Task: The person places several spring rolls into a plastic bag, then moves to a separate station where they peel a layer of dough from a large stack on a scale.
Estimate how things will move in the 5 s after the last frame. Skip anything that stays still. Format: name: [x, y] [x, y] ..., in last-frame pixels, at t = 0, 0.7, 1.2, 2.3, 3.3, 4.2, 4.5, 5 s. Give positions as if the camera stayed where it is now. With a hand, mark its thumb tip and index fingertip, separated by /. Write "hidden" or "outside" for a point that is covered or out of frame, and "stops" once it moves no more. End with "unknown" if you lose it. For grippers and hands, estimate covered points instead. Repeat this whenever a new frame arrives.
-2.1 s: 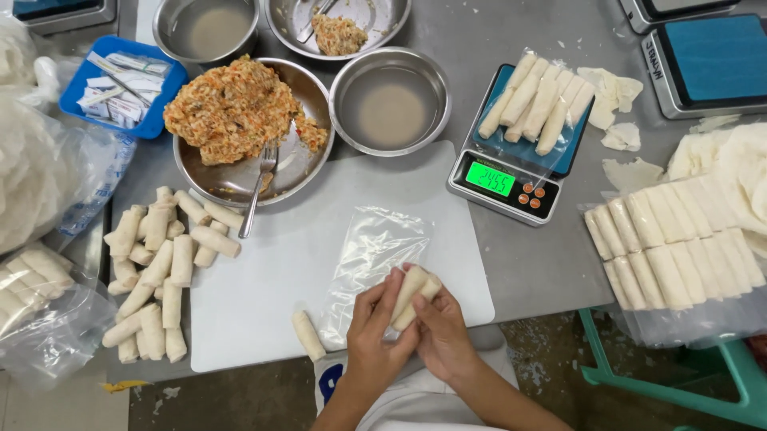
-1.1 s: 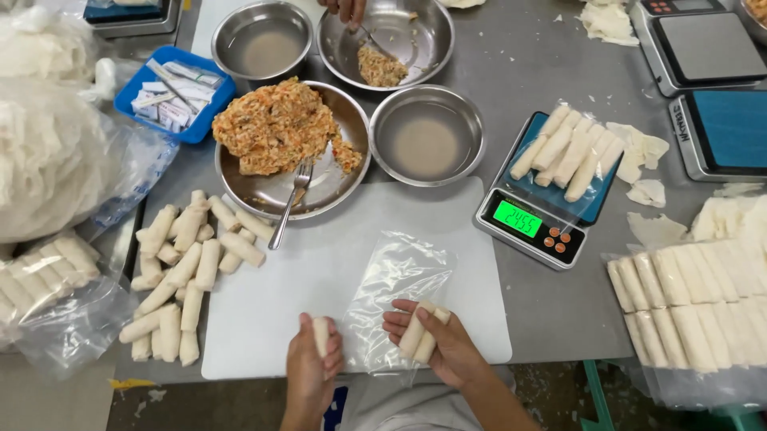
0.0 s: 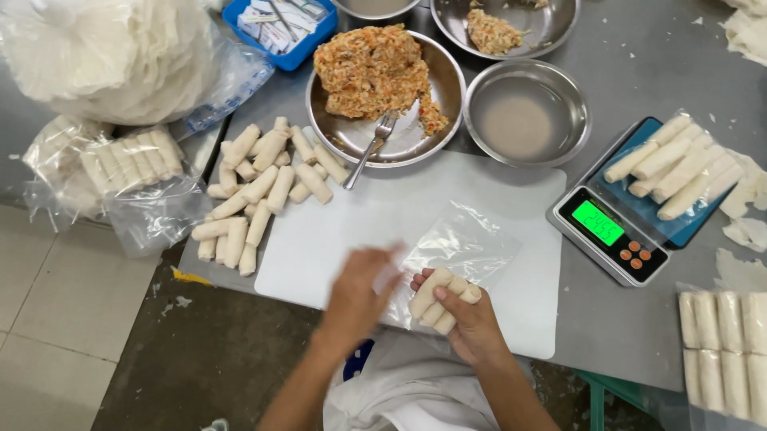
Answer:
spring roll: [313, 183] [330, 207] [329, 214] [329, 214] [408, 273] hidden hidden hidden
spring roll: hidden hidden hidden hidden hidden [289, 180] [302, 198] [302, 198]
left hand: [397, 269]/[394, 245] [327, 222]/[325, 196] [295, 215]/[328, 226] [404, 280]/[414, 256] [408, 272]/[411, 255] [282, 192]/[276, 186] [339, 230]/[332, 211] [439, 311]/[429, 268]
right hand: [436, 290]/[425, 274] [442, 287]/[430, 271] [433, 285]/[421, 271] [440, 286]/[427, 274] [442, 285]/[433, 276] [463, 287]/[439, 266] [455, 288]/[437, 267] [458, 282]/[430, 253]

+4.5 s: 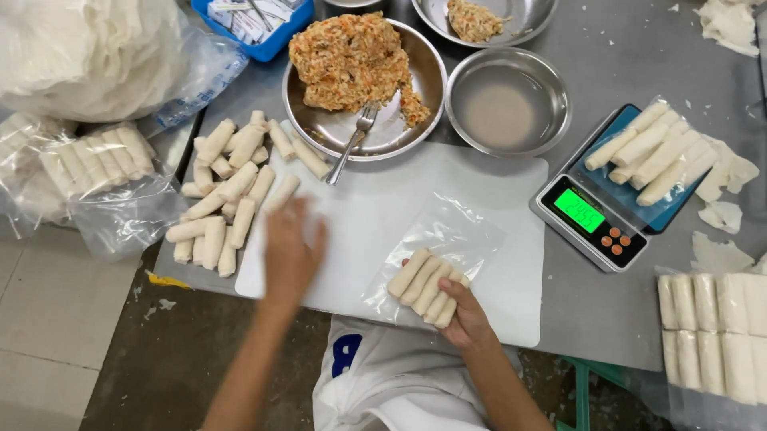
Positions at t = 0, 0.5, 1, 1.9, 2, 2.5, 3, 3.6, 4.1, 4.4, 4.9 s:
bunch of spring rolls: [428, 287] [434, 284] [396, 269] [388, 371] [385, 348] [373, 300] [392, 269] [408, 248] [422, 259] [419, 254] [420, 297]
clear plastic bag: [437, 249] [437, 249] [437, 249] [438, 256] [438, 254] [423, 253] [413, 254] [400, 254] [406, 278] [403, 284] [401, 323]
left hand: [322, 225]/[313, 206] [426, 303]/[414, 260] [402, 304]/[363, 249] [370, 388]/[389, 333] [369, 366]/[374, 315] [387, 325]/[353, 285] [395, 316]/[372, 262] [399, 256]/[371, 244] [437, 283]/[394, 236] [438, 276]/[383, 235] [428, 335]/[378, 281]
right hand: [442, 279]/[423, 258] [444, 273]/[415, 245] [417, 282]/[405, 242] [419, 322]/[417, 328] [417, 323]/[417, 325] [399, 307]/[403, 306] [389, 285]/[372, 280] [368, 310]/[354, 315] [360, 330]/[349, 327] [361, 352]/[357, 352] [403, 331]/[398, 325]

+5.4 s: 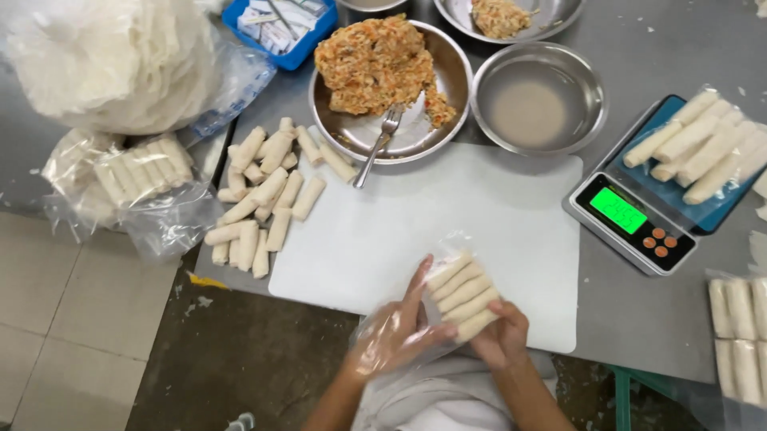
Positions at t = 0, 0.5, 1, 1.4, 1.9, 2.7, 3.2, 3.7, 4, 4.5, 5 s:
bunch of spring rolls: [463, 295] [516, 279] [499, 293] [506, 284] [547, 268] [427, 294] [423, 275] [409, 272] [408, 274] [408, 262] [420, 273]
clear plastic bag: [431, 314] [473, 294] [453, 302] [459, 294] [496, 271] [400, 302] [409, 290] [396, 302] [395, 303] [393, 297] [402, 300]
spring roll: [308, 198] [311, 189] [492, 131] [458, 145] [415, 162] hidden hidden hidden hidden hidden hidden
left hand: [454, 330]/[431, 260] [305, 189]/[313, 178] [469, 143]/[493, 118] [497, 120]/[519, 110] [395, 170]/[395, 159] [369, 314]/[369, 308] [393, 343]/[388, 349] [404, 316]/[397, 285] [399, 314]/[372, 276] [401, 315]/[378, 277] [419, 329]/[433, 317]
right hand: [494, 302]/[461, 275] [548, 289]/[520, 246] [536, 301]/[503, 273] [542, 302]/[513, 260] [581, 279]/[558, 246] [451, 295]/[440, 262] [353, 302]/[359, 312] [406, 240]/[412, 243] [409, 240]/[408, 242] [395, 303]/[392, 255] [386, 386]/[412, 391]

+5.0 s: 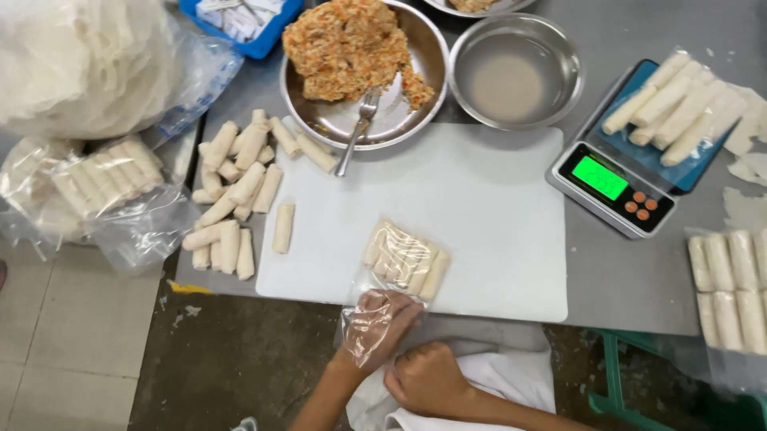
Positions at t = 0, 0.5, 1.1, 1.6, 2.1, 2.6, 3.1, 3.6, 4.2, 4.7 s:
bunch of spring rolls: [406, 259] [413, 253] [229, 202] [50, 153] [47, 159] [55, 161] stops
clear plastic bag: [391, 287] [393, 278] [382, 337] [43, 169] [49, 185] [58, 197] stops
clear plastic bag: hidden hidden hidden hidden hidden hidden hidden [419, 308] [448, 244] [453, 234]
left hand: [410, 314]/[422, 302] [401, 295]/[403, 281] [363, 347]/[386, 301] outside/[0, 173] [110, 201]/[61, 145] [145, 134]/[145, 129] [112, 150]/[132, 149] [418, 288]/[422, 299] [421, 281]/[416, 290] [432, 287]/[416, 299]
right hand: [382, 374]/[408, 376] [399, 350]/[378, 314] [392, 318]/[387, 324] [437, 278]/[428, 279] [429, 278]/[425, 279] [426, 278]/[423, 281] [424, 277]/[421, 284] [392, 320]/[387, 295] [440, 302]/[438, 306] [451, 298]/[438, 289]

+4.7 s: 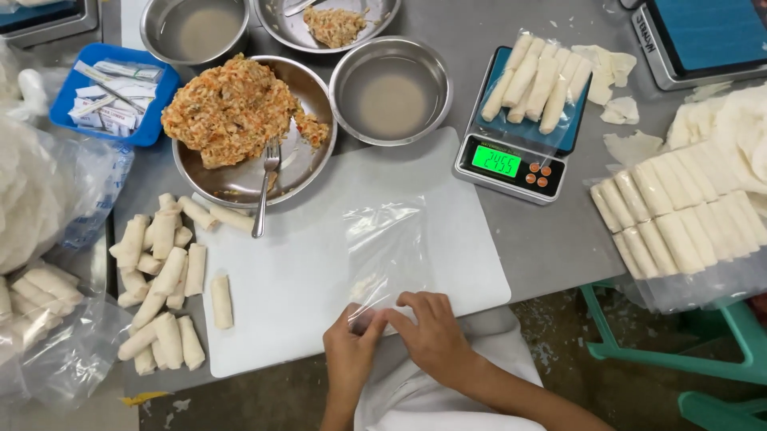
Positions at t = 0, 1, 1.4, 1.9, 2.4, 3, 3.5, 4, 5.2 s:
clear plastic bag: [387, 257] [366, 308] [311, 340] [352, 295] [330, 275] stops
bunch of spring rolls: hidden hidden hidden hidden hidden hidden [336, 310] [356, 308] [362, 305]
spring roll: [222, 300] [222, 300] [222, 300] [222, 300] [223, 310] [319, 296] [344, 310] [363, 309] [378, 306]
spring roll: hidden hidden hidden hidden [162, 343] [249, 333] [327, 312] [349, 307] [361, 305]
left hand: [384, 314]/[372, 331] [325, 323]/[321, 287] [274, 318]/[269, 276] [262, 353]/[311, 331] [185, 332]/[167, 340] [206, 328]/[261, 314] [322, 325]/[316, 293] [360, 333]/[327, 300] [347, 317]/[330, 290]
right hand: [401, 320]/[387, 315] [342, 382]/[353, 385] [333, 420]/[336, 420] [359, 233]/[381, 236] [234, 304]/[212, 305] [325, 265]/[298, 286] [345, 307]/[334, 290] [344, 303]/[320, 296] [353, 292]/[342, 290]

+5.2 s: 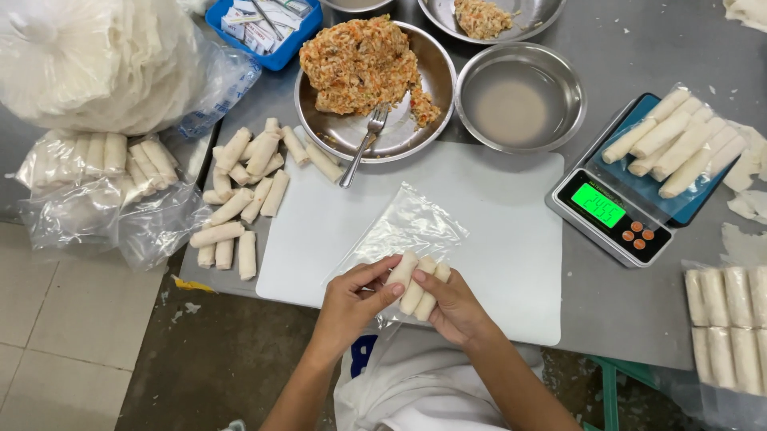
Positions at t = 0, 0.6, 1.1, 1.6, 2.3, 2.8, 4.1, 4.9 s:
bunch of spring rolls: [418, 285] [423, 282] [413, 276] [424, 277] [435, 288] [443, 296] [441, 297] [429, 288]
spring roll: [433, 292] [437, 290] [436, 286] [435, 287] [451, 297] [462, 304] [458, 307] [450, 298]
spring roll: [324, 163] [324, 163] [324, 163] [324, 163] [324, 163] [314, 154] [324, 169] [341, 256]
left hand: [405, 290]/[395, 259] [277, 199]/[276, 199] [388, 263]/[388, 241] [394, 282]/[399, 251] [260, 200]/[257, 201] [355, 167]/[367, 153] [334, 183]/[320, 175] [327, 231]/[352, 240]
right hand: [413, 270]/[400, 265] [415, 270]/[403, 258] [414, 270]/[405, 258] [411, 270]/[401, 261] [431, 280]/[423, 268] [443, 292]/[425, 277] [441, 293]/[424, 276] [431, 280]/[422, 268]

